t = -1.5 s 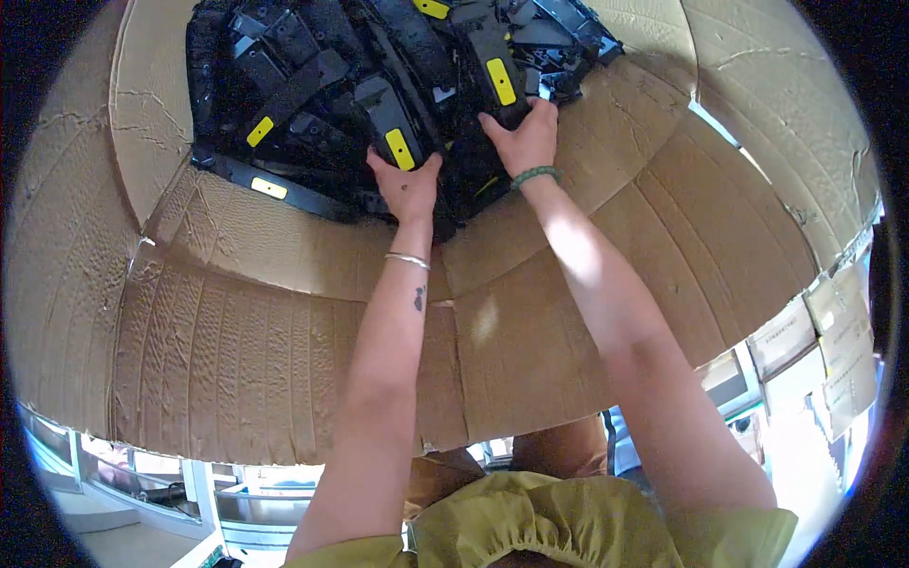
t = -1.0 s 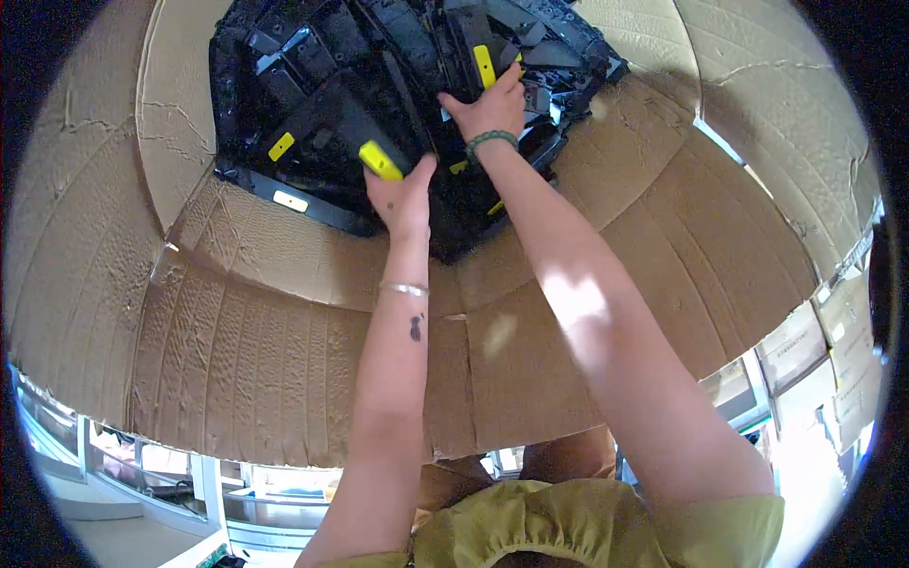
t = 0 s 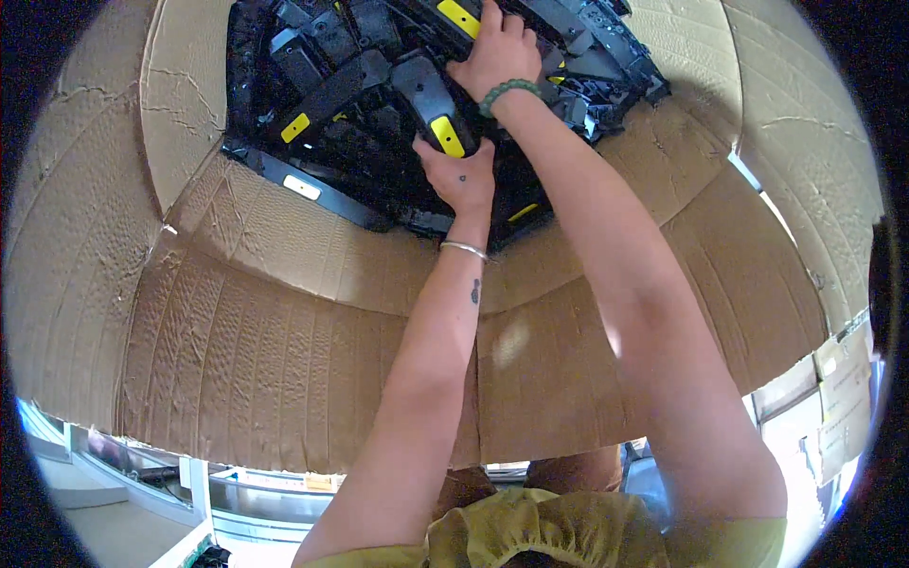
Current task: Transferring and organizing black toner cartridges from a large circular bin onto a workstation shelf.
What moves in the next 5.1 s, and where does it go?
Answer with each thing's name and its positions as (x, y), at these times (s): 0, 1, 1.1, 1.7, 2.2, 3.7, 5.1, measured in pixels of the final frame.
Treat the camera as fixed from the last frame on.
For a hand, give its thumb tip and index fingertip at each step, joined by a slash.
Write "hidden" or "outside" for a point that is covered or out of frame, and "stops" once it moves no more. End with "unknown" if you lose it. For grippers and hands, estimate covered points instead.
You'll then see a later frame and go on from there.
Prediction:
black toner cartridge with yellow tab: (433, 109) (427, 95) (412, 80) (417, 107) (336, 173) (356, 171) (313, 135)
black toner cartridge with yellow tab: (454, 23) (486, 81) (485, 67) (490, 94) (377, 151) (382, 123) (660, 162)
left hand: (493, 139)/(431, 128) (478, 134)/(436, 116) (472, 118)/(422, 105) (463, 134)/(438, 108) (392, 190)/(352, 174) (374, 168)/(373, 153) (329, 89)/(363, 35)
right hand: (472, 64)/(508, 1) (485, 146)/(522, 97) (480, 128)/(515, 79) (470, 121)/(458, 85) (404, 196)/(412, 134) (392, 175)/(413, 115) (645, 231)/(606, 21)

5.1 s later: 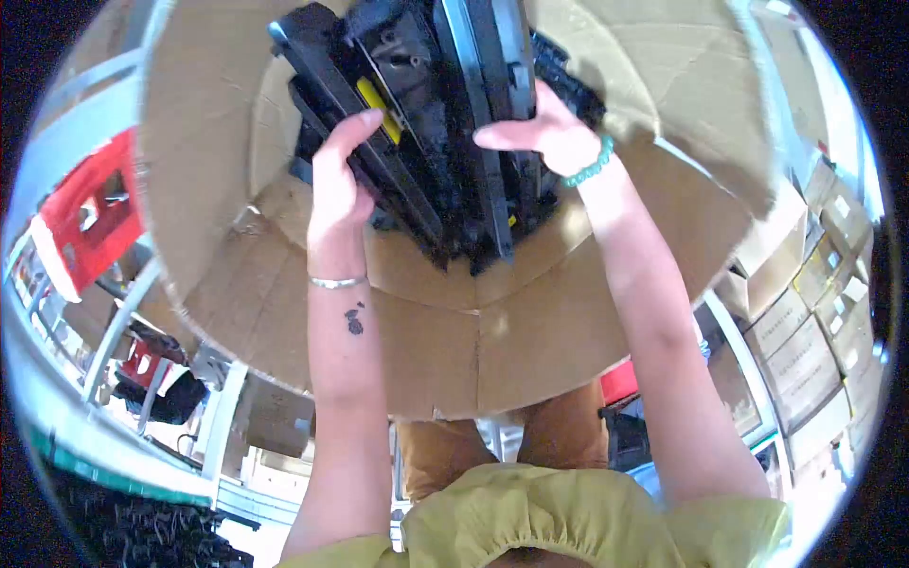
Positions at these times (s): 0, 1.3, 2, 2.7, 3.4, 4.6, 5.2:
black toner cartridge with yellow tab: (362, 131) outside (180, 530) (185, 541) outside hidden hidden
black toner cartridge with yellow tab: (490, 121) outside (150, 500) (157, 507) (158, 510) hidden hidden
left hand: (369, 114)/(379, 98) outside (151, 533)/(148, 517) (170, 534)/(151, 537) (191, 563)/(174, 564) (363, 229)/(346, 237) (361, 202)/(337, 206)

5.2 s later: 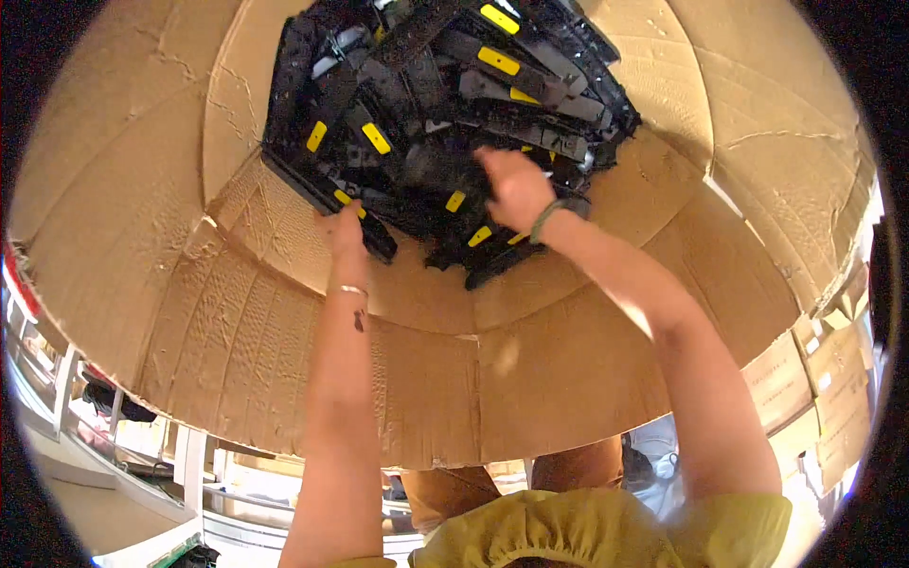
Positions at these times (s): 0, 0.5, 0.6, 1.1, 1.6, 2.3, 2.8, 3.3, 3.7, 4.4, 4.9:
black toner cartridge with yellow tab: (419, 31) outside outside (418, 34) (439, 51) (581, 140) (557, 146) outside hidden hidden hidden
black toner cartridge with yellow tab: hidden outside outside outside outside (611, 104) (604, 116) outside hidden hidden hidden
left hand: (353, 198)/(322, 198) (431, 22)/outside (430, 25)/outside (435, 80)/(385, 41) (459, 76)/(402, 48) (615, 146)/(587, 126) (589, 156)/(575, 132) outside unknown
right hand: (492, 183)/(483, 149) outside outside outside (510, 6)/outside (620, 127)/(606, 80) (602, 130)/(584, 88) unknown

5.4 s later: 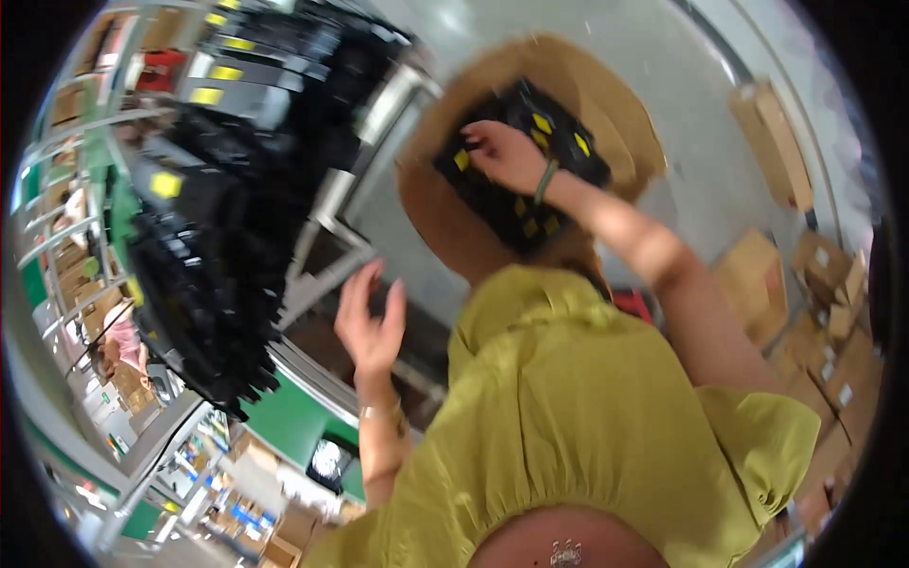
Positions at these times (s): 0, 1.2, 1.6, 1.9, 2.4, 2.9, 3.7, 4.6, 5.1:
black toner cartridge with yellow tab: hidden (458, 160) (467, 190) (478, 186) (536, 166) (529, 173) (516, 184) (384, 165) (235, 127)
black toner cartridge with yellow tab: hidden (498, 153) (489, 173) (502, 164) (539, 148) (533, 152) (548, 164) (428, 78) (289, 65)
left hand: (394, 290)/(375, 265) (471, 165)/(460, 156) (480, 178)/(477, 177) (492, 171)/(491, 170) (530, 141)/(532, 142) (525, 146)/(528, 148) (530, 172)/(522, 168) (358, 132)/(376, 119) (211, 86)/(202, 105)
right hand: (479, 163)/(475, 142) (499, 167)/(513, 155) (490, 183)/(504, 169) (501, 176)/(515, 167) (536, 144)/(553, 132) (532, 147)/(545, 145) (543, 169)/(549, 161) (385, 66)/(360, 35) (218, 74)/(242, 66)

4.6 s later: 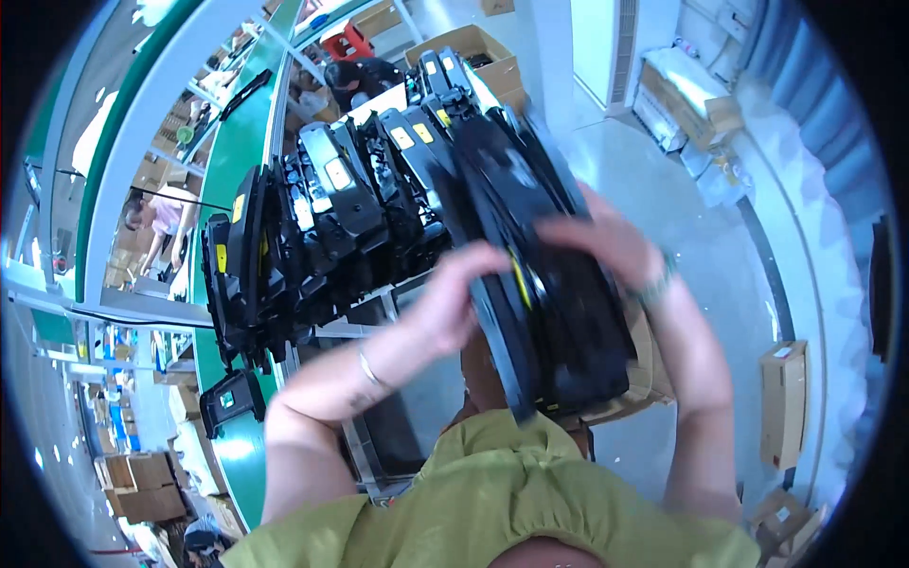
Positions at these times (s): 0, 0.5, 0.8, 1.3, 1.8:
black toner cartridge with yellow tab: (497, 284) (402, 164) (393, 171) (414, 178) (407, 182)
black toner cartridge with yellow tab: (561, 248) (464, 151) (455, 143) (484, 156) (482, 160)
left hand: (501, 254)/(514, 252) (413, 122)/(388, 123) (410, 136)/(379, 105) (453, 144)/(450, 121) (457, 147)/(472, 118)
right hand: (546, 227)/(538, 186) (418, 114)/(431, 119) (424, 105)/(456, 108) (469, 114)/(474, 121) (492, 130)/(492, 132)

